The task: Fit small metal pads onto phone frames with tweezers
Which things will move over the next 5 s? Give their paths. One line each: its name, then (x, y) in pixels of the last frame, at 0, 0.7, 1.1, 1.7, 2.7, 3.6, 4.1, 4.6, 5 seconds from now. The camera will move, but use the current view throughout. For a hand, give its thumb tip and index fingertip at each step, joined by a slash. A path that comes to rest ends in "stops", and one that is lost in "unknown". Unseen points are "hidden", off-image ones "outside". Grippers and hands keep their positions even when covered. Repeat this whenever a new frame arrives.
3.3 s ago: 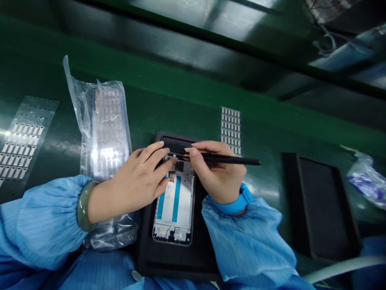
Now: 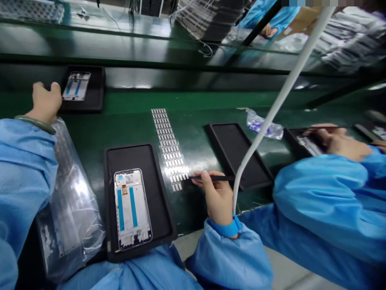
black tweezers: (211, 178) (208, 187) (206, 184) (211, 185) (209, 193) (210, 183) (204, 179) (182, 169) (161, 168)
black tray with phone frame: (81, 88) (84, 96) stops
small metal pad: hidden hidden hidden hidden hidden hidden hidden (156, 177) (133, 174)
left hand: (71, 79)/(68, 80) (179, 204)/(181, 190) (178, 202)/(182, 191) (179, 202)/(182, 190) (178, 202)/(182, 190) (178, 202)/(181, 191) (178, 201)/(181, 192) (158, 183)/(156, 183) (135, 181)/(131, 184)
right hand: (203, 172)/(204, 173) (191, 182)/(195, 185) (189, 182)/(191, 183) (199, 181)/(194, 182) (201, 187)/(193, 187) (202, 176)/(200, 179) (191, 173)/(193, 173) (174, 163)/(172, 160) (143, 166)/(144, 161)

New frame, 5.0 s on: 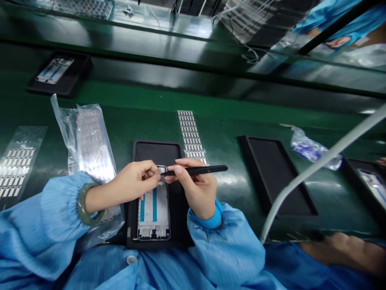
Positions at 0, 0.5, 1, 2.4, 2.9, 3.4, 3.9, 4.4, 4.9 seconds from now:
black tweezers: (195, 171) (187, 170) (174, 155) (172, 159) (170, 160) (168, 163) (164, 169) (161, 177) (195, 167)
small metal pad: (162, 171) (157, 173) (151, 168) (148, 169) (149, 168) hidden hidden hidden hidden
left hand: (161, 179)/(156, 180) (155, 180)/(152, 182) (147, 188)/(150, 181) (145, 186)/(149, 179) (144, 184)/(151, 172) stops
right hand: (175, 165)/(176, 161) (167, 168)/(168, 163) (162, 153)/(162, 150) (158, 156)/(159, 155) (157, 157)/(158, 156) (156, 161)/(156, 159) (154, 166)/(150, 164) (153, 170)/(147, 169) (186, 161)/(175, 162)

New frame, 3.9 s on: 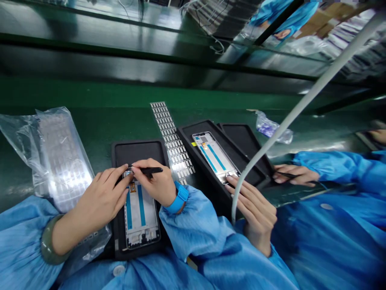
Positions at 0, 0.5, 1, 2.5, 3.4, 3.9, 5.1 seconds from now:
black tweezers: (146, 170) (143, 179) (175, 164) (153, 161) (152, 162) (152, 163) (156, 161)
right hand: (136, 169)/(132, 167) (134, 173)/(128, 172) (166, 159)/(155, 161) (139, 162)/(138, 161) (139, 163)/(137, 161) (139, 163)/(136, 161) (141, 160)/(140, 158)

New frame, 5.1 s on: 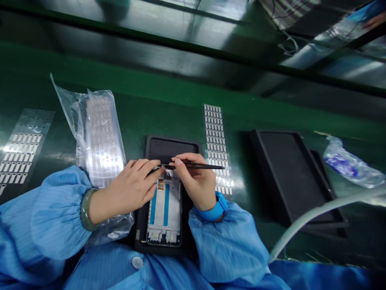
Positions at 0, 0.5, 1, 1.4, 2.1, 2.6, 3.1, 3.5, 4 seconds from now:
black tweezers: (193, 166) (189, 166) (188, 164) (186, 164) (191, 164) (188, 165) (192, 163) (187, 166) (232, 168)
left hand: (156, 183)/(164, 169) (156, 183)/(165, 168) (156, 184)/(164, 169) (156, 184)/(165, 169) (157, 184)/(165, 169) (157, 184)/(165, 169) (157, 184)/(165, 169) (157, 184)/(164, 170) (158, 181)/(153, 161)
right hand: (176, 161)/(175, 158) (174, 162)/(173, 159) (173, 159)/(171, 157) (173, 159)/(171, 158) (175, 160)/(174, 158) (171, 160)/(170, 159) (175, 160)/(174, 157) (172, 161)/(169, 159) (215, 163)/(209, 165)

